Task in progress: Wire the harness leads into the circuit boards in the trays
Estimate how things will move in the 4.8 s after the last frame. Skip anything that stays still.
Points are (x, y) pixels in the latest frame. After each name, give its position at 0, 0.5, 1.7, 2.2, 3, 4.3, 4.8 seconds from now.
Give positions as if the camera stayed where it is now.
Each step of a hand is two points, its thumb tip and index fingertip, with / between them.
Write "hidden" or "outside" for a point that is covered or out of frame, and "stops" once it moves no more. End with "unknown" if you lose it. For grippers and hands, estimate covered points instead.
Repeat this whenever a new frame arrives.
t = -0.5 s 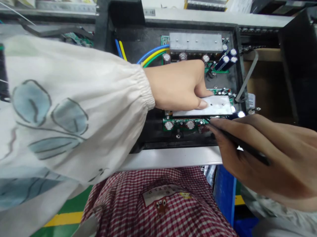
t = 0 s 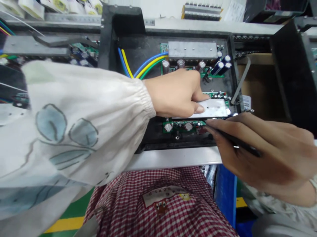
left hand: (202, 110)/(201, 109) (203, 112)/(198, 105) (202, 110)/(186, 110) (202, 111)/(185, 109) (216, 115)/(211, 108) unknown

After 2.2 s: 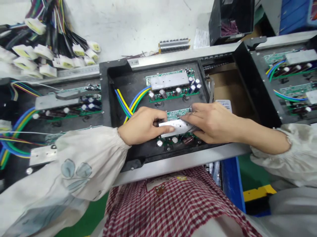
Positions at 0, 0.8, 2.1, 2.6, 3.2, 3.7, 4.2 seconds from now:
left hand: (174, 129)/(163, 129) (182, 133)/(180, 127) unknown
right hand: (195, 126)/(184, 119) (200, 122)/(195, 123) unknown

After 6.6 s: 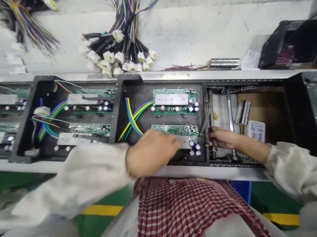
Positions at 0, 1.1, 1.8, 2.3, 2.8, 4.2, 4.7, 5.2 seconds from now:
brown cylindrical capacitor: hidden hidden hidden hidden (161, 168) hidden hidden (164, 143)
left hand: (173, 142)/(179, 141) (176, 144)/(176, 140) (179, 161)/(175, 158) (176, 159)/(174, 160) (165, 169)/(166, 164) (156, 156)/(163, 145) (159, 143)/(165, 141) (161, 145)/(159, 141)

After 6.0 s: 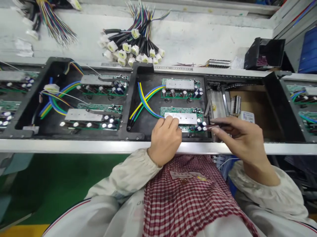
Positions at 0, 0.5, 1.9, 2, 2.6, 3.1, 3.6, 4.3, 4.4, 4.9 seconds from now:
brown cylindrical capacitor: (187, 134) (188, 147) (168, 153) (170, 152) (182, 142) (194, 134) hidden hidden hidden (166, 159)
left hand: (180, 130)/(176, 136) (188, 148)/(184, 149) (180, 151)/(182, 151) (181, 142)/(184, 142) (193, 128)/(192, 133) (193, 131)/(187, 134) (179, 154)/(181, 156) (167, 158)/(171, 152) (168, 160)/(167, 155) (166, 159)/(170, 160)
right hand: (211, 132)/(210, 122) (203, 159)/(200, 145) (199, 131)/(190, 128) (207, 132)/(199, 125) (225, 144)/(222, 139) (200, 141)/(201, 134) (189, 131)/(188, 129) (184, 127)/(181, 127) (184, 127)/(181, 127) (178, 164)/(171, 160)

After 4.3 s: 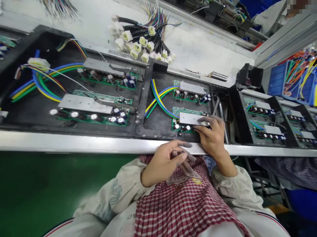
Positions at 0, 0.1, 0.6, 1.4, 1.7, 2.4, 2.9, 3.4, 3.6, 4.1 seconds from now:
brown cylindrical capacitor: hidden hidden (193, 156) (193, 164) (192, 163) (192, 154) (201, 137) (203, 133) (202, 129) (200, 130)
left hand: (192, 154)/(191, 150) (192, 157)/(188, 153) (197, 154)/(194, 157) (200, 172)/(197, 158) (197, 173)/(197, 160) (194, 158)/(201, 152) (191, 149)/(196, 142) (196, 161)/(201, 155) (192, 166)/(198, 165) (187, 161)/(192, 164)
right hand: (197, 128)/(194, 127) (197, 127)/(193, 127) (204, 160)/(202, 155) (205, 130)/(204, 129) (205, 131)/(205, 129) (206, 130)/(205, 130) (208, 143)/(205, 135) (206, 137)/(204, 131) (203, 130)/(203, 127) (200, 130)/(200, 130)

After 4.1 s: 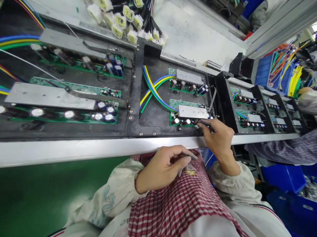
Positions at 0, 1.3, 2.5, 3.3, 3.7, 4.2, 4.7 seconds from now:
thin purple wire: hidden hidden (191, 46) (179, 68) stops
left hand: (191, 157)/(196, 160) (193, 47)/(189, 46) (186, 36)/(182, 44) (175, 67)/(178, 68) (175, 66)/(178, 67) (174, 65)/(178, 67) (175, 67)/(179, 65)
right hand: (200, 123)/(200, 123) (225, 121)/(225, 127) (192, 47)/(194, 54) (181, 69)/(182, 70) stops

